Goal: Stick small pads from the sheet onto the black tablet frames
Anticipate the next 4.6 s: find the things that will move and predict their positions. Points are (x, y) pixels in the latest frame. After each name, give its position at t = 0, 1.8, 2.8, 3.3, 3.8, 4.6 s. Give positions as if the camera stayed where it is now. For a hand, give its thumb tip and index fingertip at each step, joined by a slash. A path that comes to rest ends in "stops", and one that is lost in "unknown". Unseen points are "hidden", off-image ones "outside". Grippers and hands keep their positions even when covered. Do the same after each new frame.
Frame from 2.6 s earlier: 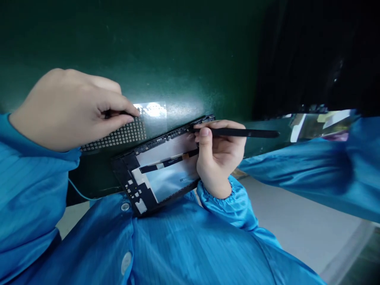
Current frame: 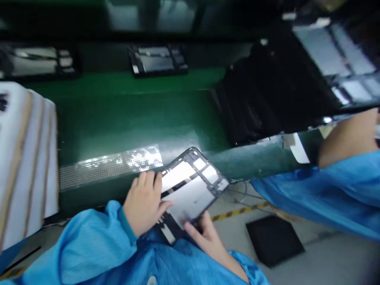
black tweezers: hidden hidden hidden hidden (213, 144) (154, 131)
clear sheet of small pads: (110, 166) (110, 166) (102, 163) (105, 165) (73, 175) (136, 156)
black tablet frame: (185, 192) outside outside outside outside hidden
black tablet frame: hidden (100, 42) (100, 42) (128, 100) (158, 163) (161, 183)
left hand: (168, 197)/(161, 175) (139, 154)/(135, 151) (137, 152)/(130, 146) (139, 153)/(134, 152) (103, 154)/(120, 145) (138, 149)/(137, 152)
right hand: (186, 219)/(190, 205) (6, 55)/(21, 60) (309, 56)/(346, 69) unknown

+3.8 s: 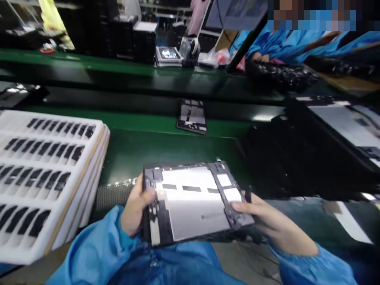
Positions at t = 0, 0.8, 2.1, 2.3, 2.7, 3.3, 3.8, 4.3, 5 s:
black tweezers: (248, 196) (187, 168) (199, 214) (197, 213) (188, 175) (206, 201) (202, 210) (187, 177) (228, 204)
clear sheet of small pads: (119, 192) (165, 186) (169, 186) (169, 187) (165, 193) (168, 191) (168, 192) (165, 194) (168, 191)
black tablet frame: (195, 201) (193, 229) stops
left hand: (150, 181)/(155, 174) (168, 180)/(165, 182) (169, 182)/(168, 183) (170, 182)/(167, 184) (168, 184)/(169, 186) (169, 184)/(170, 185) (168, 184)/(171, 185) (170, 184)/(171, 186) (175, 183)/(170, 183)
right hand: (223, 196)/(227, 200) (175, 176)/(176, 172) (182, 215)/(182, 208) (181, 212)/(179, 203) (175, 185)/(177, 182) (191, 202)/(192, 199) (185, 207)/(183, 201) (174, 189)/(177, 184) (210, 201)/(211, 199)

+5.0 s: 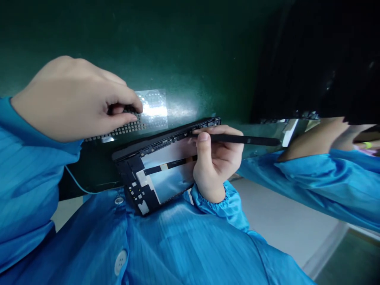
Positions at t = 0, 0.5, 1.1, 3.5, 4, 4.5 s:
black tweezers: (236, 139) (175, 98) (230, 92) (248, 184) (266, 184) (289, 183)
clear sheet of small pads: (128, 123) (123, 127) (124, 124) hidden (119, 112) (70, 121)
black tablet frame: (168, 166) (168, 166) (168, 166) (168, 166) (168, 166) (232, 156)
right hand: (201, 133)/(206, 131) (150, 125)/(152, 119) (189, 110)/(190, 110) (222, 177)/(225, 176) (206, 188)/(205, 194) (253, 168)/(247, 148)

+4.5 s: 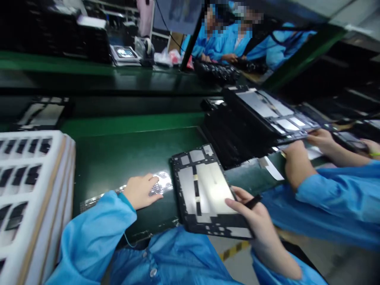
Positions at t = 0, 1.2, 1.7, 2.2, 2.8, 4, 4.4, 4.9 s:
black tweezers: (252, 203) hidden hidden hidden (236, 192) (172, 165) (180, 207) (172, 186)
clear sheet of small pads: (126, 192) (123, 197) (124, 195) (126, 193) (126, 193) (150, 187) (150, 187) (150, 193)
black tablet frame: (208, 192) (127, 107) (127, 107) (127, 107) (127, 107) hidden hidden hidden
black tablet frame: hidden (212, 97) (193, 105) (178, 111) (186, 221) (176, 216) stops
left hand: (160, 195)/(156, 182) (157, 191)/(157, 184) (157, 199)/(160, 189) (154, 160)/(151, 159) (170, 230)/(151, 206) (149, 175)/(151, 178) (150, 178)/(152, 177) (150, 182)/(152, 185)

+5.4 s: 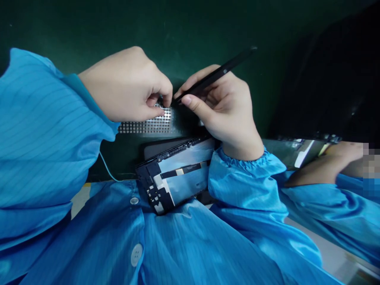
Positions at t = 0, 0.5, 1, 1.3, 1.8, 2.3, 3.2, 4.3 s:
black tweezers: (215, 76) (241, 119) (215, 170) (242, 125) (215, 84) (259, 145) (216, 82) (263, 114)
left hand: (156, 105)/(161, 103) (155, 106)/(162, 105) (152, 104)/(161, 105) (156, 101)/(160, 104) (182, 100)/(159, 106) (186, 104)/(157, 102) (175, 106)/(161, 107) (186, 108)/(159, 106)
right hand: (178, 101)/(184, 93) (195, 125)/(200, 121) (183, 163)/(187, 160) (187, 131)/(193, 124) (175, 104)/(183, 96) (224, 141)/(230, 138) (172, 107)/(181, 97) (214, 121)/(214, 115)

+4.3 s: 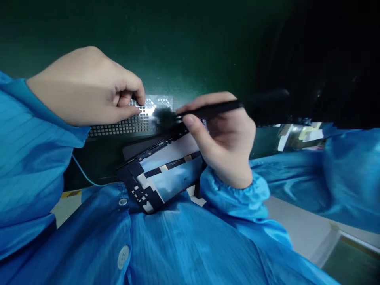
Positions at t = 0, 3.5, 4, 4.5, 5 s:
black tweezers: (223, 107) hidden hidden (291, 132) (279, 90)
clear sheet of small pads: (125, 123) (80, 119) (95, 120) outside outside
black tablet frame: hidden outside outside (222, 148) (181, 176)
left hand: (151, 107)/(135, 106) (131, 101)/(130, 109) (141, 109)/(132, 103) (100, 66)/(116, 57) (134, 124)/(134, 108)
right hand: (182, 117)/(181, 111) outside unknown

